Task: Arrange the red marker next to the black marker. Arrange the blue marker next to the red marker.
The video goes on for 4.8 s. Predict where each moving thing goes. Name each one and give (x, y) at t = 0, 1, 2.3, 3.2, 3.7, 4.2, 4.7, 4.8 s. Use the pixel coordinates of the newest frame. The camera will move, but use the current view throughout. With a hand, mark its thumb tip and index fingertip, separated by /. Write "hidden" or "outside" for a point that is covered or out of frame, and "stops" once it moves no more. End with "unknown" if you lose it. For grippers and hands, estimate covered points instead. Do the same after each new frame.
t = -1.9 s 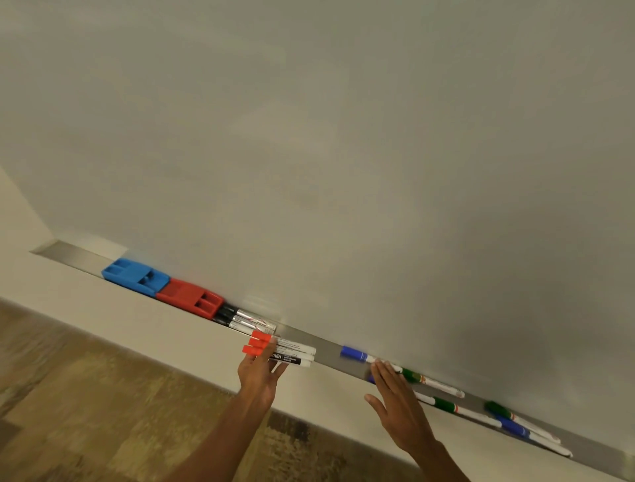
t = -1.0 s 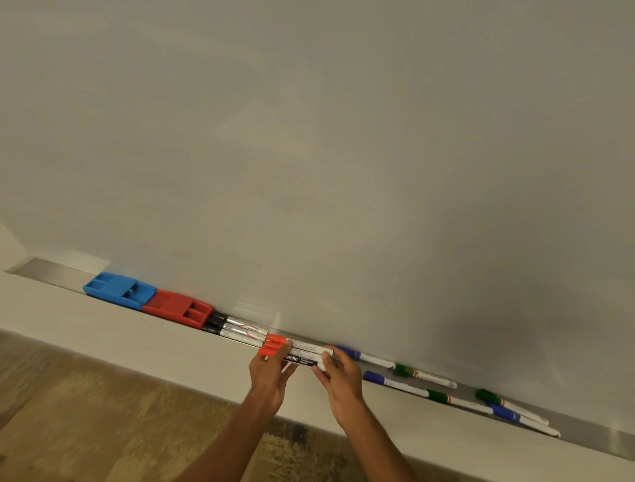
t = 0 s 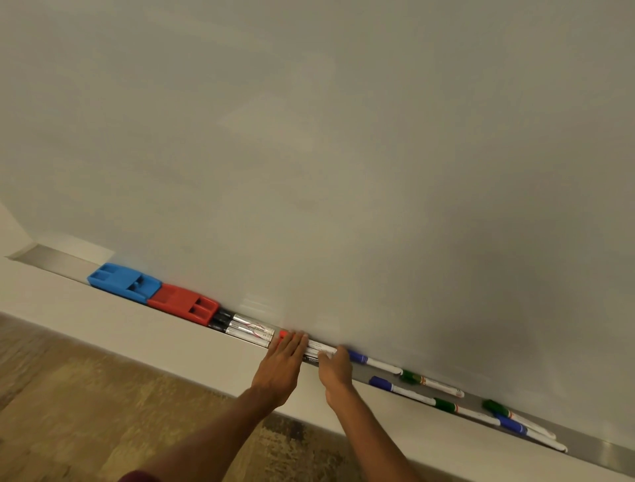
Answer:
blue-capped marker: (402, 392) (402, 392) (403, 393) (350, 382) (340, 386) (358, 379) (379, 386) (382, 386)
blue-capped marker: (373, 363) (373, 363) (373, 363) (375, 363) (368, 371) (361, 367) (378, 378) (382, 377)
left hand: (294, 375)/(305, 346) (298, 386)/(296, 353) (353, 373)/(353, 369) (345, 369)/(343, 362) (338, 373)/(335, 367) (354, 369)/(353, 359) (372, 373)/(376, 367) (375, 373)/(380, 368)
right hand: (325, 354)/(331, 351) (323, 354)/(326, 350) (398, 389)/(396, 384) (387, 375)/(383, 362) (374, 383)/(374, 366) (379, 372)/(371, 361) (398, 381)/(388, 371) (409, 383)/(400, 373)

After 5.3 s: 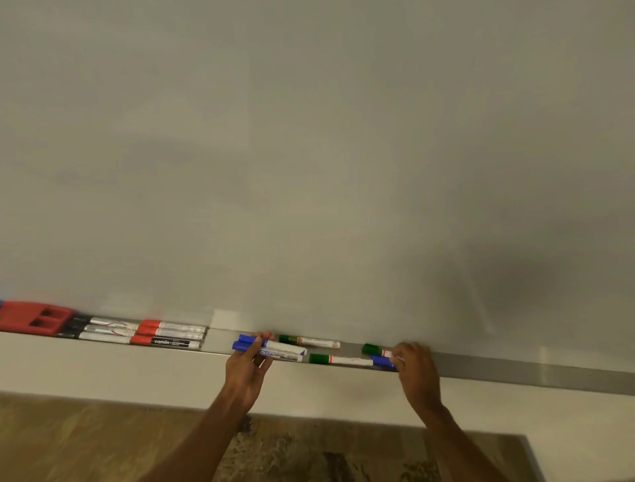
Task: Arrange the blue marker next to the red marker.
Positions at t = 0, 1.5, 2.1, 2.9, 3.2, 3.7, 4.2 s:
blue-capped marker: (268, 353) (271, 365) (244, 363) (238, 350) (233, 350) stops
blue-capped marker: (273, 345) (278, 359) (252, 356) (244, 344) (241, 345) (242, 344) (235, 343)
blue-capped marker: (401, 365) (291, 350) (259, 349) (248, 336) (244, 337) (244, 337) (237, 335)
left hand: (259, 341)/(264, 336) (266, 351)/(271, 346) (241, 350)/(245, 345) (209, 326)/(210, 319) (230, 345)/(241, 328) (232, 367)/(240, 340) (216, 356)/(218, 337)
right hand: (394, 364)/(396, 361) (312, 368)/(319, 361) (277, 363)/(280, 355) (265, 349)/(267, 339) (256, 346)/(257, 335) (260, 343)/(257, 334) (258, 347)/(255, 339)

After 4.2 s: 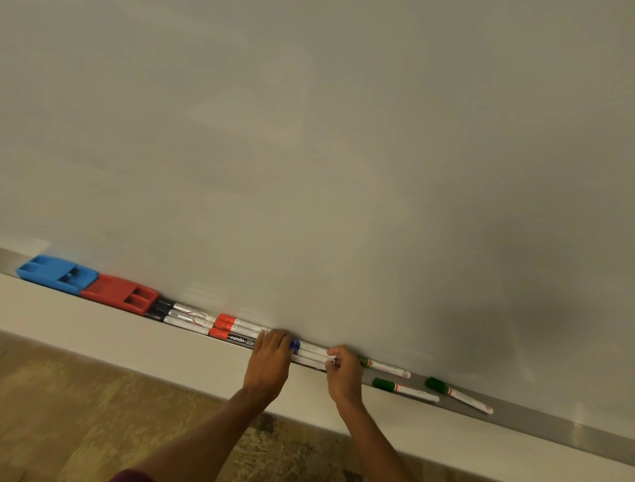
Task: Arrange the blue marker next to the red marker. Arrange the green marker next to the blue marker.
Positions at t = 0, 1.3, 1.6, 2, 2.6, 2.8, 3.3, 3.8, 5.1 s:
green-capped marker: (406, 391) (406, 391) (406, 391) (406, 391) (406, 391) (406, 391) (405, 391) (404, 386) (344, 377)
left hand: (284, 363)/(288, 344) (262, 362)/(255, 338) (263, 357)/(252, 340) (264, 354)/(252, 336) (270, 352)/(259, 338) (290, 351)/(280, 340) (358, 377)/(353, 352) (374, 372)/(366, 357) (344, 367)/(347, 365)
right hand: (327, 362)/(326, 353) (324, 362)/(326, 352) (325, 362)/(327, 352) (324, 361)/(326, 351) (327, 359)/(331, 352) (342, 361)/(343, 357) (397, 391)/(400, 383) (401, 390)/(397, 379) (394, 383)/(391, 377)

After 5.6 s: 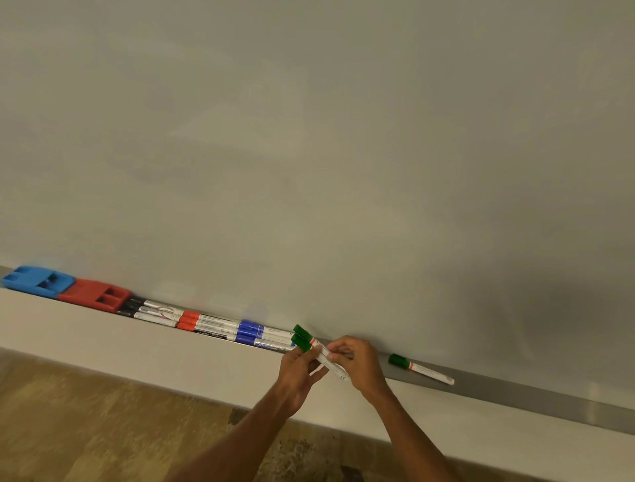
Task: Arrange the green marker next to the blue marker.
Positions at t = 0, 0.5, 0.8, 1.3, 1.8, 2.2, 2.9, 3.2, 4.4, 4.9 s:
green-capped marker: (321, 348) (337, 354) (339, 355) (336, 355) (346, 363) (341, 360) (334, 354) (337, 352) (331, 351) (325, 350)
green-capped marker: (319, 357) (334, 362) (335, 362) (332, 362) (342, 368) (336, 363) (331, 360) (334, 358) (329, 357) (324, 357)
green-capped marker: (422, 370) (422, 370) (421, 369) (411, 370) (352, 353) (344, 351) (338, 347) (341, 344) (333, 344) (327, 343)
left hand: (319, 349)/(323, 347) (331, 351)/(336, 351) (331, 351)/(335, 350) (330, 352)/(333, 352) (339, 356)/(344, 356) (336, 353)/(338, 351) (331, 347)/(328, 344) (324, 342)/(314, 334) (308, 358)/(299, 333) (301, 363)/(295, 340)
right hand: (327, 355)/(328, 349) (362, 359)/(359, 354) (429, 374)/(428, 368) (424, 380)/(423, 379) (359, 365)/(364, 361) (355, 362)/(355, 354) (355, 359)/(353, 352) (360, 358)/(356, 352) (350, 354)/(356, 349) (348, 362)/(353, 349)

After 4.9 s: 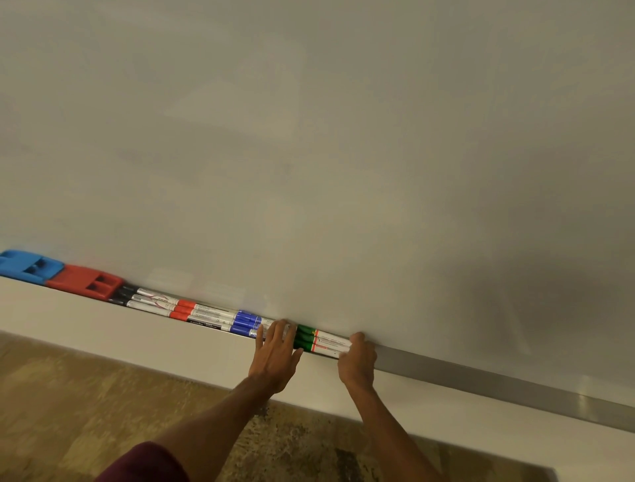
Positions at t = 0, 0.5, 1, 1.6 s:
left hand: (299, 355)/(294, 332) (299, 359)/(293, 333) (289, 367)/(278, 340) (242, 358)/(229, 343)
right hand: (348, 355)/(352, 342) (341, 352)/(350, 341) (336, 348)/(355, 342) (270, 357)/(305, 338)

